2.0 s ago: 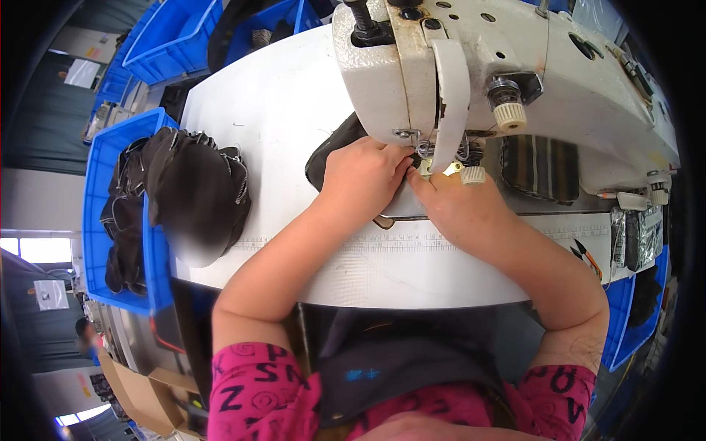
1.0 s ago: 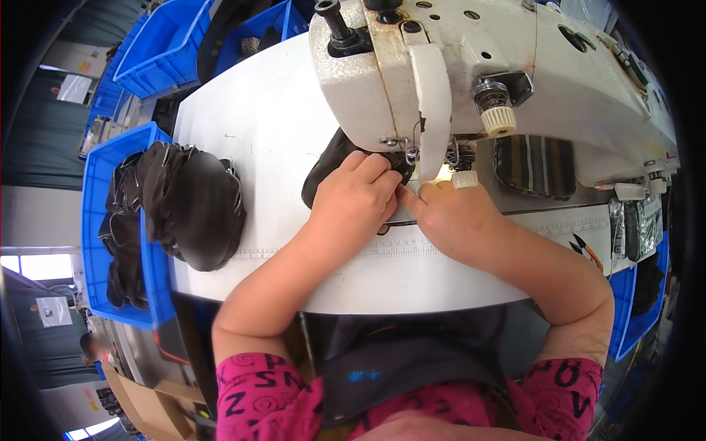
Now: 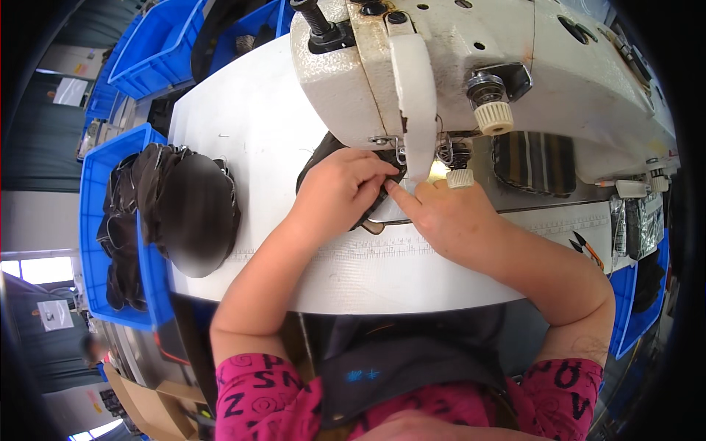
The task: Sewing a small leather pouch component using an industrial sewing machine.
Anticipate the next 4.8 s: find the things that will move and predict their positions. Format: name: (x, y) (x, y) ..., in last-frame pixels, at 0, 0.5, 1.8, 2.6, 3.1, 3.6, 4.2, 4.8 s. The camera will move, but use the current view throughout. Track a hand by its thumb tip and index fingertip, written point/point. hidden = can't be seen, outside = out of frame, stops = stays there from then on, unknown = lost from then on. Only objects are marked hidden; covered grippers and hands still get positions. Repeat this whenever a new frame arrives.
dark zippered pouch piece: (344, 176) (344, 172) (344, 180) (347, 180) (359, 180) (363, 180) (366, 185) (367, 186)
left hand: (377, 181)/(389, 168) (380, 197)/(394, 179) (376, 174)/(399, 161) (386, 186)/(394, 170) (392, 224)/(392, 178) (397, 217)/(397, 167) (367, 201)/(385, 164) (387, 214)/(401, 188)
right hand: (424, 213)/(398, 183) (422, 212)/(405, 188) (422, 217)/(407, 190) (425, 219)/(409, 189) (435, 210)/(415, 184) (438, 203)/(416, 178) (408, 241)/(399, 219) (423, 234)/(419, 219)

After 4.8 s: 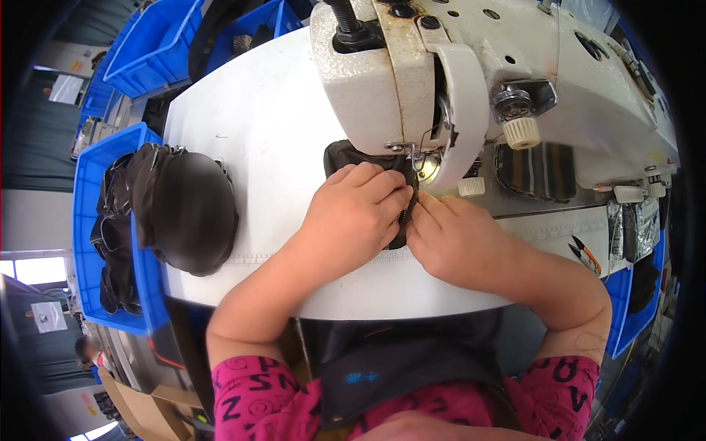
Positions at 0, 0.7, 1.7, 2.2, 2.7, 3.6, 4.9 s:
dark zippered pouch piece: (370, 190) (370, 194) (376, 204) (375, 203) (370, 190) (362, 161) (359, 171)
left hand: (390, 219)/(405, 192) (381, 228)/(408, 198) (370, 216)/(394, 195) (373, 227)/(398, 204) (388, 225)/(410, 197) (388, 197)/(399, 163) (395, 203)/(406, 189)
right hand: (426, 238)/(422, 224) (420, 254)/(415, 236) (415, 249)/(413, 238) (417, 252)/(415, 240) (427, 262)/(432, 254) (427, 222)/(427, 212) (429, 231)/(423, 217)

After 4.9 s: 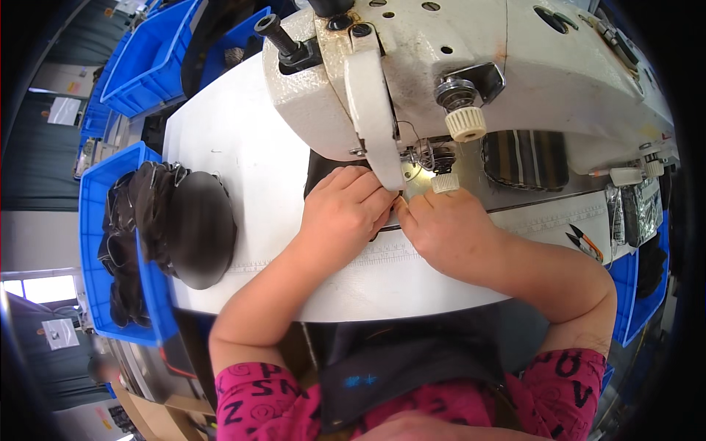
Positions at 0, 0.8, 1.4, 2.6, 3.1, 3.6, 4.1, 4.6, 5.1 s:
dark zippered pouch piece: (347, 176) (346, 169) (344, 165) (339, 169) (334, 171) (336, 165) (335, 157) (344, 183) (341, 185)
left hand: (385, 206)/(393, 191) (388, 209)/(393, 198) (379, 200)/(388, 180) (381, 198)/(397, 178) (382, 193)/(395, 175) (372, 179)/(383, 166) (369, 193)/(378, 174) (365, 188)/(366, 158) (371, 213)/(366, 202)
right hand: (421, 231)/(415, 217) (424, 228)/(416, 213) (418, 221)/(404, 196) (417, 219)/(403, 195) (417, 219)/(401, 190) (420, 216)/(394, 194) (416, 212)/(388, 203) (407, 229)/(385, 214) (409, 232)/(399, 209)

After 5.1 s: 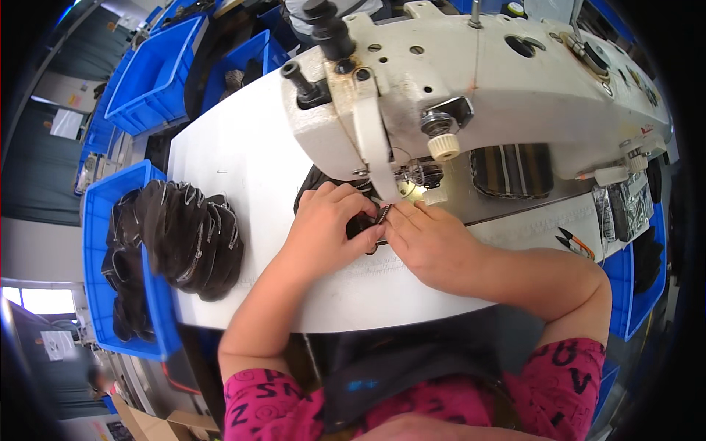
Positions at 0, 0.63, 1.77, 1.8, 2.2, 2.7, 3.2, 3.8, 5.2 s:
left hand: (371, 227)/(366, 217) (378, 202)/(374, 188) (377, 209)/(382, 197) (376, 209)/(382, 196) (376, 206)/(383, 192) (379, 207)/(387, 192) (378, 204)/(387, 190) (364, 212)/(380, 196) (382, 219)/(391, 205)
right hand: (406, 245)/(396, 223) (394, 252)/(385, 231) (392, 257)/(383, 237) (392, 257)/(383, 236) (394, 249)/(386, 228) (400, 250)/(395, 235) (402, 247)/(397, 231) (410, 253)/(404, 236) (419, 242)/(401, 220)

